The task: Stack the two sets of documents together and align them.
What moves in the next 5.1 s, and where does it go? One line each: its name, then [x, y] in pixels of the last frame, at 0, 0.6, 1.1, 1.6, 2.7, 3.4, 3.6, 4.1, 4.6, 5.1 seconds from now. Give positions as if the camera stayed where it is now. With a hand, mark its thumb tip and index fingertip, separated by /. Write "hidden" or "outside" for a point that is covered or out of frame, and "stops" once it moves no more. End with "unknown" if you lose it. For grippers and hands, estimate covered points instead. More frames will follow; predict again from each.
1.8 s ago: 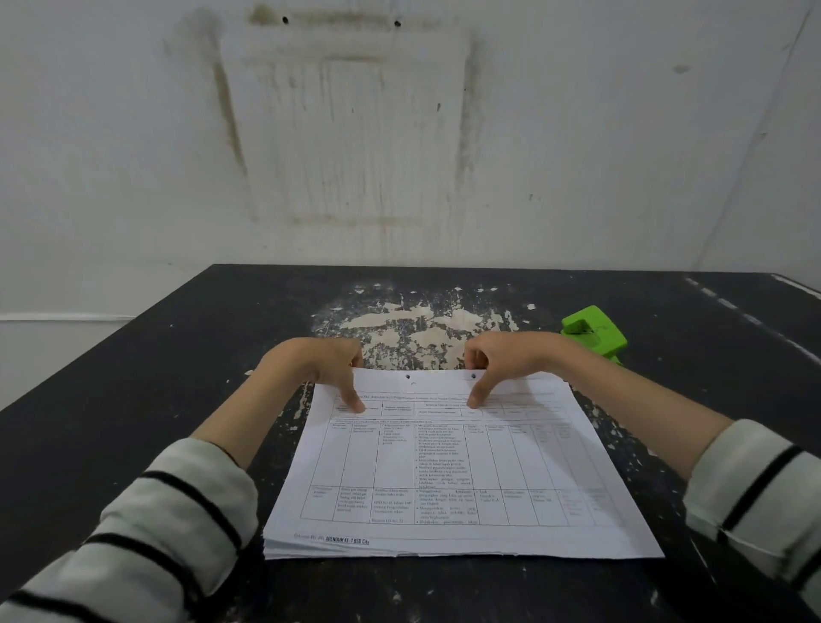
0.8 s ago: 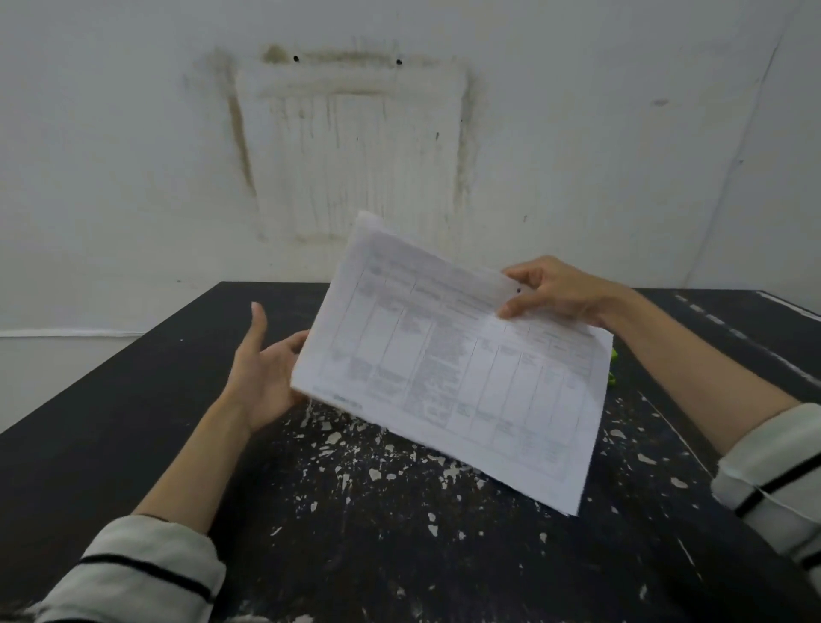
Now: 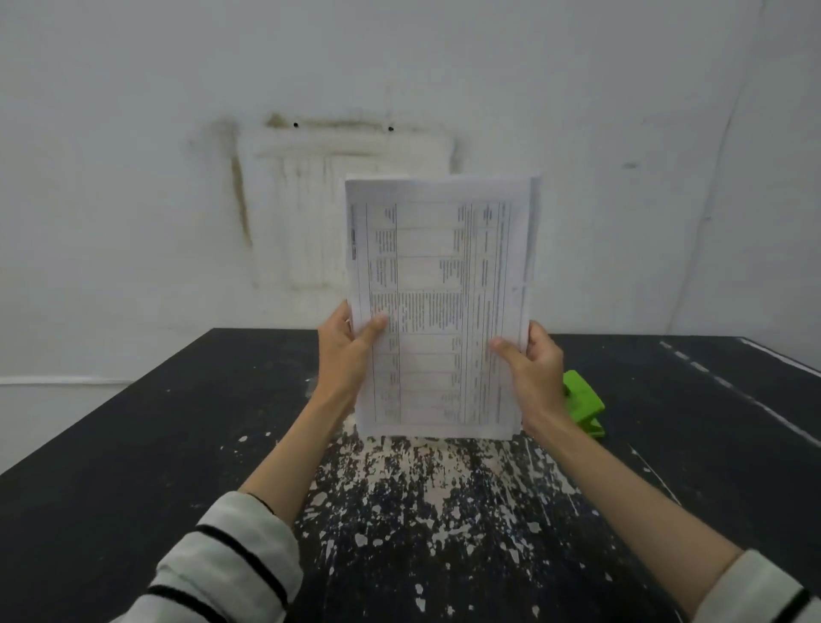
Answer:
stack of printed documents: [440, 311] [436, 333] [437, 335] [438, 333] [429, 346] [436, 304] [431, 311] [428, 322] [424, 352] [423, 355]
left hand: [386, 314]/[383, 302] [366, 319]/[377, 325] [365, 327]/[378, 331] [383, 328]/[392, 324] [386, 344]/[396, 352] [394, 326]/[397, 322] [396, 350]/[396, 343] [403, 363]/[400, 355] [385, 353]/[383, 360] [378, 360]/[374, 358]
right hand: [495, 336]/[494, 324] [518, 342]/[504, 346] [523, 337]/[503, 344] [522, 338]/[504, 344] [494, 379]/[479, 384] [490, 360]/[481, 359] [487, 368]/[477, 375] [490, 364]/[474, 367] [489, 367]/[480, 369] [474, 363]/[470, 363]

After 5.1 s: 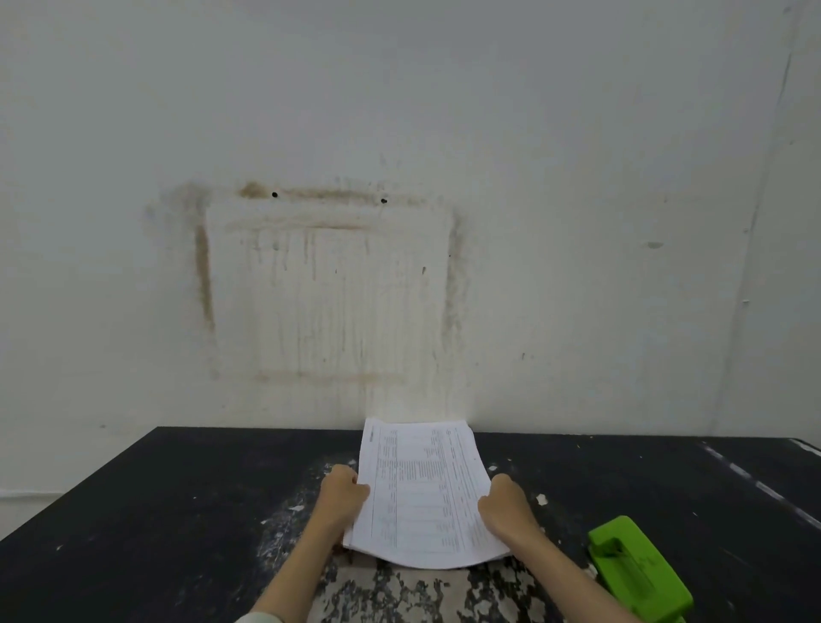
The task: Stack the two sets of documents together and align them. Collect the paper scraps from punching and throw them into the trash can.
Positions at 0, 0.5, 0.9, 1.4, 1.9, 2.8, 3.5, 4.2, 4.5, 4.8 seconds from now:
green hole punch: [639, 572] [639, 572] [639, 572] [637, 579] [650, 544] [688, 547] stops
left hand: [361, 486]/[356, 488] [371, 476]/[359, 476] [440, 513]/[423, 517] outside/[563, 570] outside/[567, 570] [591, 582]/[579, 567] [600, 548]/[597, 556] outside [742, 600]/[742, 597] [642, 613]/[641, 600]
right hand: [487, 491]/[484, 496] [499, 484]/[490, 478] [590, 505]/[597, 510] [642, 561]/[676, 595] [656, 527]/[686, 556] [708, 561]/[693, 566] [723, 553]/[687, 565] [789, 576]/[712, 562] [804, 574]/[715, 554] [801, 573]/[720, 559]

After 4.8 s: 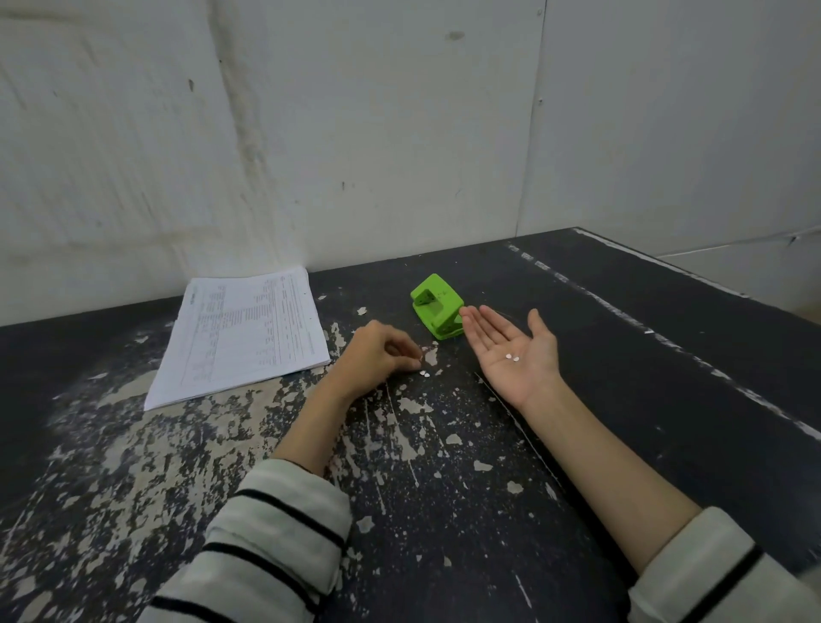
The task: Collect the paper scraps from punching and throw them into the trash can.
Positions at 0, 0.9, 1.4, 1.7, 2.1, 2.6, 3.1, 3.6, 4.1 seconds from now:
small white paper scraps: [512, 357] [510, 357] [505, 359] [502, 360] [489, 366] [499, 355] [502, 355] [492, 361] [561, 394]
left hand: [420, 364]/[422, 356] [431, 376]/[428, 364] [429, 365]/[424, 367] [426, 344]/[421, 349] [483, 334]/[491, 331] [455, 332]/[456, 324] [430, 367]/[433, 363] [479, 342]/[490, 339] [516, 345]/[510, 321]
right hand: [523, 304]/[473, 310] [518, 303]/[470, 310] [511, 304]/[465, 313] [507, 304]/[460, 316] [498, 312]/[447, 315] [513, 305]/[457, 312] [516, 306]/[462, 314] [506, 313]/[446, 318] [571, 350]/[520, 339]

